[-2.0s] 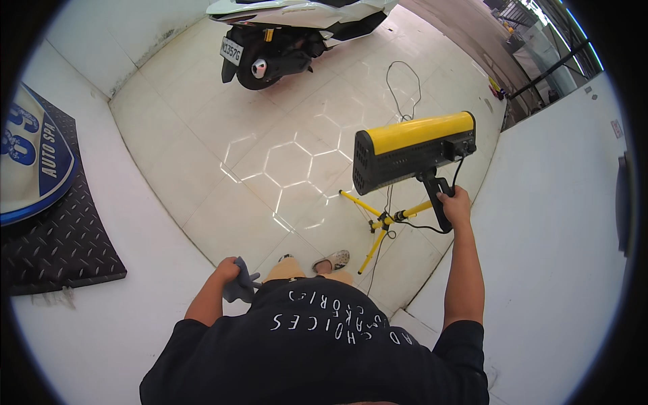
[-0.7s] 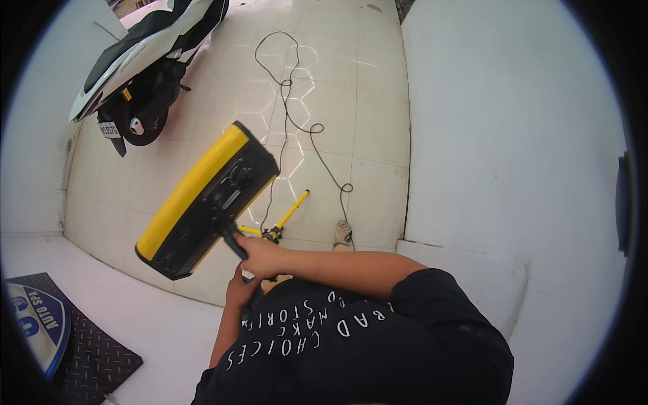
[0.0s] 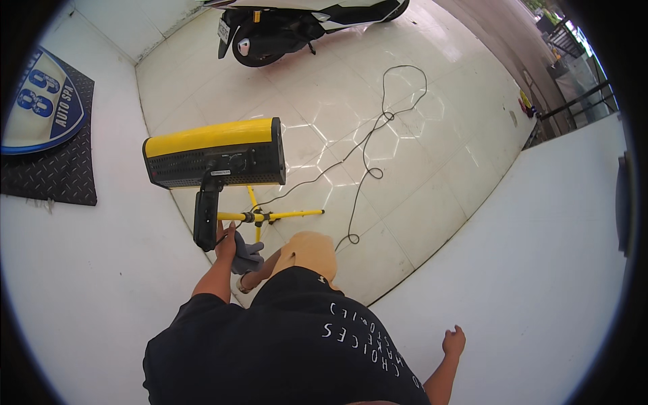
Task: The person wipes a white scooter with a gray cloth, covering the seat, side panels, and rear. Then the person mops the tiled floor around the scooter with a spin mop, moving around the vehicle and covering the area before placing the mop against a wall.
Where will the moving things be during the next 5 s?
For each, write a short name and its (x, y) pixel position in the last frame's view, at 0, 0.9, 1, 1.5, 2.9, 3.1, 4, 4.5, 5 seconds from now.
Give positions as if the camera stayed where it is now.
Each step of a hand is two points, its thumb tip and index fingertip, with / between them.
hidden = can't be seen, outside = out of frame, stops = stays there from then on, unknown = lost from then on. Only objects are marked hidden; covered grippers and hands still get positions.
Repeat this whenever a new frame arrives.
gray cloth: (246, 255) (371, 140) (380, 126) (346, 120) (389, 59) (375, 75) (423, 49) (450, 5) (444, 10)
left hand: (234, 225)/(217, 218) (373, 127)/(368, 121) (382, 110)/(378, 105) (353, 99)/(345, 99) (392, 54)/(388, 53) (379, 63)/(374, 65) (426, 45)/(419, 45) (450, 0)/(445, 1) (441, 5)/(433, 7)
right hand: (446, 332)/(455, 326) (486, 253)/(488, 252) (472, 261)/(474, 262) (484, 249)/(483, 253) (487, 178)/(484, 184) (492, 135)/(492, 139) (509, 93)/(508, 96) (509, 68)/(509, 72) (491, 8)/(491, 10)

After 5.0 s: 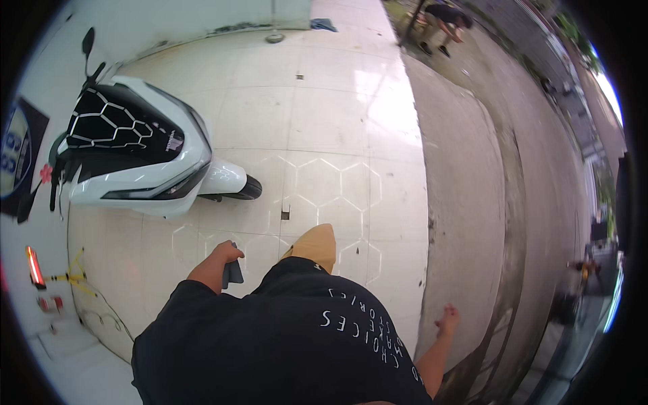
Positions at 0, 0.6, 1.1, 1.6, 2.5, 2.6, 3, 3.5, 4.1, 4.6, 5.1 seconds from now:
gray cloth: (233, 270) (343, 87) (329, 134) (310, 39) (322, 23) (331, 21) (367, 13) (357, 22) (354, 9) (355, 29) (360, 27)
spin mop with round head: (273, 20) (273, 20) (273, 20) (273, 20) (270, 15) (269, 18) (272, 20) (264, 51) (266, 54) (265, 58) (280, 59)
left hand: (244, 256)/(235, 247) (341, 83)/(340, 83) (319, 125)/(316, 130) (315, 32)/(308, 41) (308, 20)/(312, 28) (316, 20)/(321, 27) (355, 18)/(361, 22) (350, 27)/(352, 31) (346, 16)/(347, 19) (352, 35)/(353, 39) (350, 33)/(354, 38)
right hand: (445, 309)/(446, 307) (444, 157)/(441, 164) (413, 32)/(410, 31) (368, 39)/(367, 42) outside outside outside outside/(268, 3) (270, 2)/(267, 10) (264, 6)/(262, 11) (290, 6)/(285, 11)

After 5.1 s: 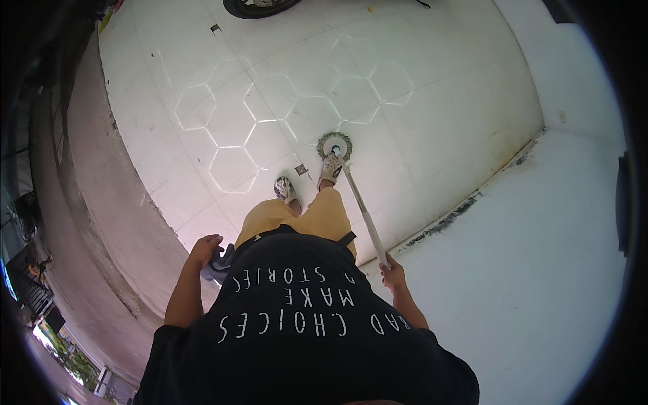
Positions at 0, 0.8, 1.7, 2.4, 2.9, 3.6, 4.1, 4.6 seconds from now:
gray cloth: (219, 264) (243, 264) (312, 199) (315, 178) (315, 183) (286, 221) (281, 260) (255, 329)
spin mop with round head: (358, 199) (348, 111) (338, 40) (382, 22) (376, 135) (355, 99) (333, 73) (347, 141)
left hand: (221, 238)/(221, 238) (242, 245)/(239, 244) (310, 181)/(303, 181) (311, 162)/(305, 167) (313, 166)/(309, 170) (282, 201)/(274, 206) (271, 245)/(269, 248) (243, 302)/(242, 304)
right hand: (380, 265)/(385, 254) (375, 164)/(377, 149) (377, 65)/(375, 58) (403, 38)/(401, 34) (420, 158)/(418, 147) (391, 117)/(388, 106) (361, 98)/(359, 89) (375, 178)/(371, 164)

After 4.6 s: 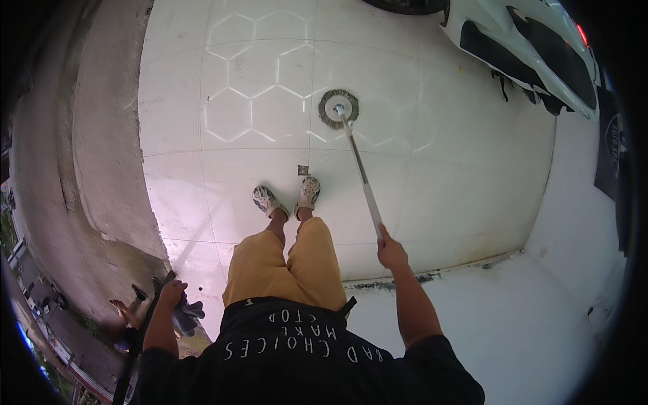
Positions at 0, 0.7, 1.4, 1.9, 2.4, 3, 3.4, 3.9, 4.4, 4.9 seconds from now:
gray cloth: (186, 315) (157, 299) (51, 159) (33, 164) hidden hidden hidden hidden hidden hidden
spin mop with round head: (361, 169) (300, 132) (214, 130) outside (162, 17) outside outside outside outside outside
left hand: (183, 283)/(181, 282) (149, 277)/(151, 276) (45, 149)/(49, 149) (38, 147)/(41, 149) unknown
right hand: (380, 240)/(382, 222) (315, 202)/(322, 188) (214, 198)/(227, 183) (206, 23)/(221, 21) (120, 59)/(135, 56) outside outside outside outside unknown

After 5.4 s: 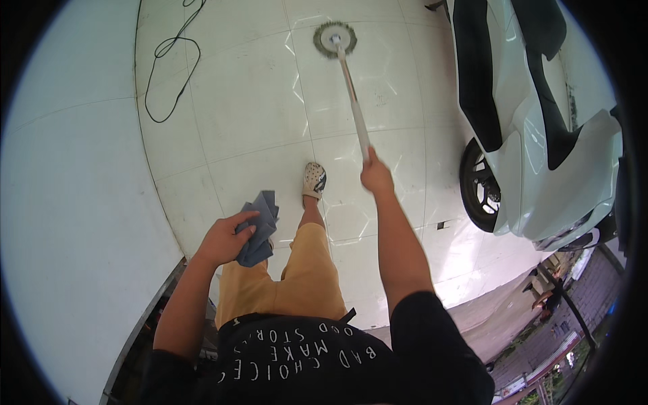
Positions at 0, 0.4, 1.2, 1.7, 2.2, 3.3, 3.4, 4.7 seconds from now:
gray cloth: (257, 229) (199, 240) (122, 135) (129, 139) (97, 162) (146, 60) (149, 55) (192, 69)
spin mop with round head: (352, 94) (317, 145) (241, 95) (230, 154) (258, 186) (372, 101) (374, 102) (268, 82)
left hand: (252, 228)/(254, 214) (192, 229)/(191, 219) (117, 134)/(126, 125) (138, 114)/(146, 105) (107, 141)/(110, 133) (152, 51)/(162, 44) (158, 44)/(168, 37) (194, 58)/(194, 66)
right hand: (366, 163)/(372, 145) (356, 217)/(356, 199) (228, 139)/(239, 138) (205, 212)/(220, 204) (214, 242)/(231, 238) (320, 140)/(332, 143) (339, 135)/(349, 139) (226, 144)/(245, 140)

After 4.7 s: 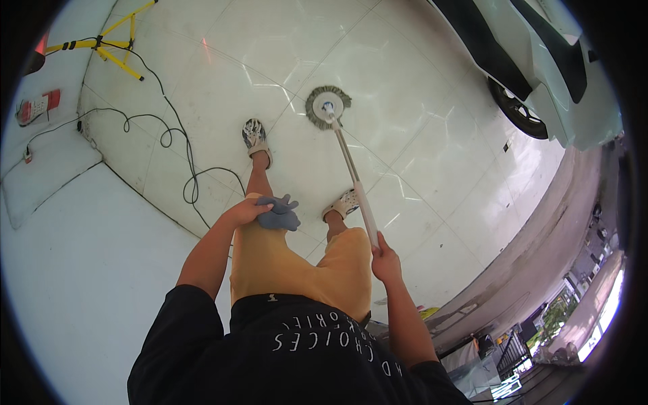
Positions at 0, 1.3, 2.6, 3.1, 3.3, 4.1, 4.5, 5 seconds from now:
gray cloth: (277, 213) (262, 187) (206, 185) (198, 183) (188, 165) (170, 177) (191, 211) (204, 210)
spin mop with round head: (353, 174) outside (299, 119) (349, 212) (336, 139) (346, 103) (345, 34) outside
left hand: (273, 206)/(273, 206) (256, 197)/(251, 195) (200, 195)/(203, 195) (190, 189)/(190, 189) (176, 169)/(177, 169) (152, 191)/(153, 191) (179, 221)/(180, 219) (178, 191)/(195, 186)
right hand: (375, 248)/(380, 232) (332, 14)/(336, 7) (334, 199)/(338, 178) (328, 324)/(341, 312) (323, 250)/(340, 237) (344, 191)/(354, 178) (368, 96)/(374, 82) (323, 46)/(332, 43)

